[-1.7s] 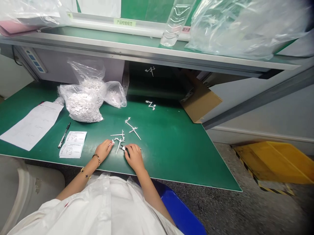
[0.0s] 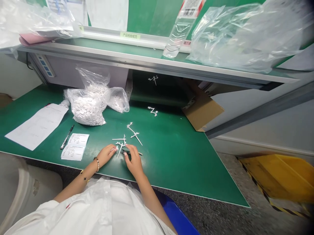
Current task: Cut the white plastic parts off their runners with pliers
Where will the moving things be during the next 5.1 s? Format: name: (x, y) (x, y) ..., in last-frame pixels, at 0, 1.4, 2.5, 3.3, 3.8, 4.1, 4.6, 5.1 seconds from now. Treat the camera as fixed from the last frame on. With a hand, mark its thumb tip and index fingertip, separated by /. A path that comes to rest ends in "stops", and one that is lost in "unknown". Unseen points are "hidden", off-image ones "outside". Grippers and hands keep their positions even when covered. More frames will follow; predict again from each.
handful of small white plastic parts: (115, 149) (112, 138) (116, 132) (116, 132) (114, 131) (116, 131) stops
left hand: (117, 149)/(117, 151) (112, 133)/(114, 130) (114, 126)/(118, 124) (114, 127)/(118, 125) (113, 126)/(117, 124) stops
right hand: (126, 153)/(124, 145) (122, 133)/(121, 132) (117, 135)/(113, 133) (117, 127)/(116, 129) (114, 131)/(115, 132) (109, 113)/(110, 115) (98, 76)/(99, 78) (102, 76)/(101, 77)

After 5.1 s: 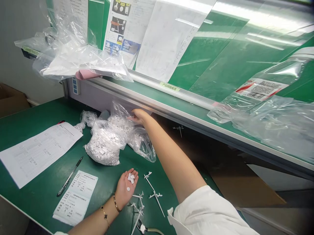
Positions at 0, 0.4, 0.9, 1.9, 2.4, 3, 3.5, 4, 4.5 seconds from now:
left hand: (128, 172)/(130, 169) (127, 170)/(130, 164) (129, 171)/(132, 164) (130, 172)/(130, 163) (131, 172)/(132, 164) (128, 171)/(129, 163) (127, 172)/(129, 163) (129, 172)/(129, 163) (129, 171)/(132, 165)
right hand: (132, 112)/(130, 113) (132, 130)/(126, 127) (132, 181)/(128, 174) (137, 175)/(137, 178) (140, 175)/(136, 177) (129, 179)/(126, 179) (128, 178)/(127, 177) (134, 178)/(132, 180) (136, 151)/(135, 152)

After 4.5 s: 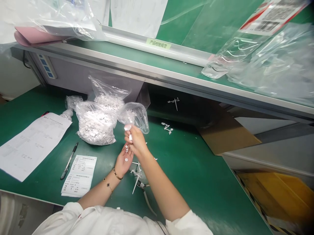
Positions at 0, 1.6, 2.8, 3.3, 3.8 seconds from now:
bunch of bare white runners: (139, 172) (139, 172) (139, 172) (152, 156) (151, 159)
right hand: (126, 127)/(126, 127) (168, 201)/(163, 197) (150, 203)/(154, 185) (177, 183)/(178, 174) (177, 127)/(176, 120)

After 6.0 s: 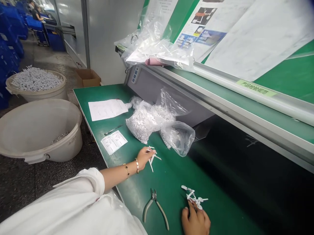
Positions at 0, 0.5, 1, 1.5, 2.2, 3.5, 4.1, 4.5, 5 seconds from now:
cutting pliers: (155, 203) (155, 203) (155, 203) (155, 203) (156, 196) (172, 177) (172, 177) (172, 178) (164, 197)
bunch of bare white runners: (153, 157) (62, 130) hidden hidden hidden hidden hidden hidden hidden
white branched plastic runner: (190, 193) (190, 194) (189, 196) (169, 188) (168, 185) (168, 160) (169, 161) (167, 161) (165, 178)
white branched plastic runner: (199, 201) (198, 202) (198, 204) (183, 196) (192, 202) stops
left hand: (155, 150)/(153, 153) (60, 125)/(62, 129) unknown

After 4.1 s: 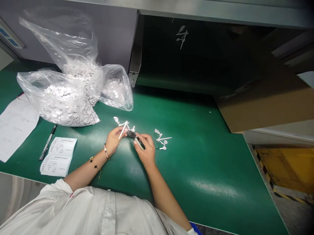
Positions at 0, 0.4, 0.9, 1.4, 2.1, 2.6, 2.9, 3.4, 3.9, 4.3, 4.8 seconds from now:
cutting pliers: (136, 138) (136, 138) (140, 160) (156, 169) (155, 167) (141, 165) (142, 165) (143, 166) (143, 166) (140, 166) (139, 171)
white branched plastic runner: (124, 127) (124, 127) (131, 145) (134, 146) (134, 145) (142, 153) (143, 160) (144, 161) (143, 162) (142, 161) (146, 145)
left hand: (127, 130)/(128, 129) (127, 131)/(127, 130) (132, 152)/(129, 152) (135, 157)/(135, 159) (141, 148)/(137, 150) (134, 155)/(131, 154) (134, 158)/(131, 154) (132, 157)/(135, 153) (131, 159)/(136, 154) (130, 158)/(133, 154) (125, 151)/(125, 152)
right hand: (136, 140)/(135, 133) (136, 141)/(136, 134) (140, 166)/(140, 158) (155, 172)/(160, 163) (155, 171)/(158, 163) (143, 169)/(142, 161) (143, 170)/(142, 161) (144, 170)/(143, 162) (143, 169)/(142, 162) (142, 170)/(141, 164) (140, 174)/(141, 166)

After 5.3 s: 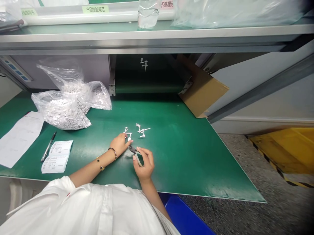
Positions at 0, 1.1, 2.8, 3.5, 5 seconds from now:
cutting pliers: (136, 153) (133, 150) (142, 147) (153, 146) (128, 148)
white branched plastic runner: (128, 133) (128, 135) (121, 134) (123, 134) hidden
white branched plastic runner: (142, 131) (142, 131) (142, 131) (142, 131) (130, 137)
left hand: (131, 141)/(128, 139) (123, 144)/(126, 142) (114, 140)/(115, 145) (141, 120)/(136, 125) (122, 138)/(119, 141)
right hand: (135, 156)/(137, 148) (133, 153)/(133, 145) (140, 150)/(140, 143) (158, 152)/(151, 143) (128, 153)/(130, 144)

